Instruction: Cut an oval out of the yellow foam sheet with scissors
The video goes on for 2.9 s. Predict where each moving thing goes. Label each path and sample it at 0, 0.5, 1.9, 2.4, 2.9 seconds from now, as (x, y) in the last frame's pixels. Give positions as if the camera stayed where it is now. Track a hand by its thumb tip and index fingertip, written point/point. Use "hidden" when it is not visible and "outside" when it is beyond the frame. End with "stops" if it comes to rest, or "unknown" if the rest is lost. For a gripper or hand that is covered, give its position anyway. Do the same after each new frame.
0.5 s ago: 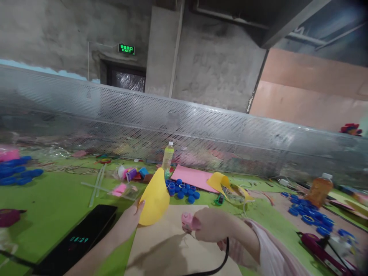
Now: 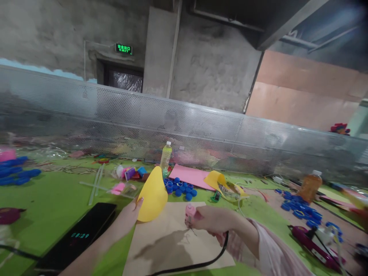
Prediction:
yellow foam oval: (152, 196) (152, 196) (133, 195) (141, 201) (142, 200)
pink hot glue gun: (191, 214) (193, 213) hidden (182, 208) (188, 204)
left hand: (146, 197)/(148, 197) (145, 197)/(147, 196) (119, 207)/(119, 203) (127, 212)/(134, 206) (129, 214)/(133, 211)
right hand: (196, 228)/(201, 233) (199, 227)/(208, 229) unknown

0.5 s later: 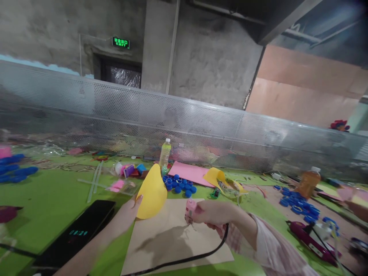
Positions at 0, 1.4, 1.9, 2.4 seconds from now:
yellow foam oval: (151, 193) (132, 192) (139, 199) (141, 197)
pink hot glue gun: (192, 210) hidden (181, 205) (187, 201)
left hand: (144, 195)/(146, 194) (117, 205)/(118, 200) (126, 209)/(132, 203) (127, 211)/(131, 209)

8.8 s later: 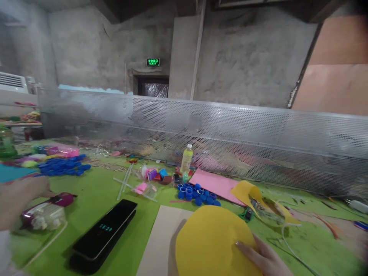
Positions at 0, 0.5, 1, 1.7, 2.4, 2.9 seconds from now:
yellow foam oval: (217, 245) (215, 251) (214, 207) (199, 203) (203, 196) (195, 208)
right hand: (236, 237)/(227, 228) (237, 236)/(229, 228) (241, 212)/(235, 202) (225, 204)/(222, 203) (229, 186)/(228, 189) (217, 182)/(216, 181)

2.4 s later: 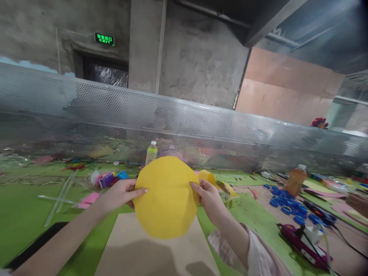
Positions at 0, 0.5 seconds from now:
yellow foam oval: (166, 197) (158, 212)
right hand: (190, 182)/(190, 185) (179, 181)/(179, 179)

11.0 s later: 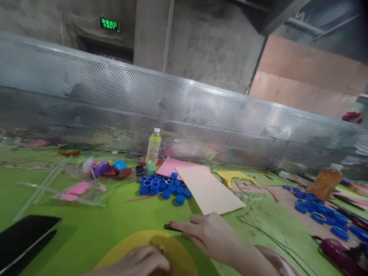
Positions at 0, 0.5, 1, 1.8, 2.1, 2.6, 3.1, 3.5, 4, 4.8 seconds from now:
right hand: (187, 232)/(170, 223) (188, 237)/(169, 225) (191, 240)/(170, 228) (192, 239)/(171, 228) (194, 240)/(171, 229) (196, 240)/(172, 229) (199, 240)/(176, 229) (194, 238)/(173, 228) stops

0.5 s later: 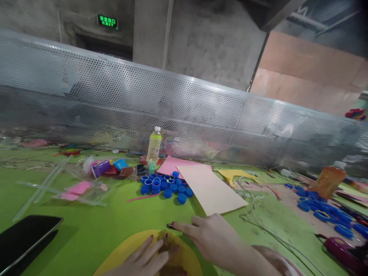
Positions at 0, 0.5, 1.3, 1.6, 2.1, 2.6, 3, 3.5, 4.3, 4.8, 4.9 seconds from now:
right hand: (191, 236)/(172, 224) (194, 239)/(173, 227) (195, 238)/(173, 228) (197, 239)/(173, 228) (199, 239)/(174, 228) (203, 240)/(178, 228) (197, 238)/(175, 227) stops

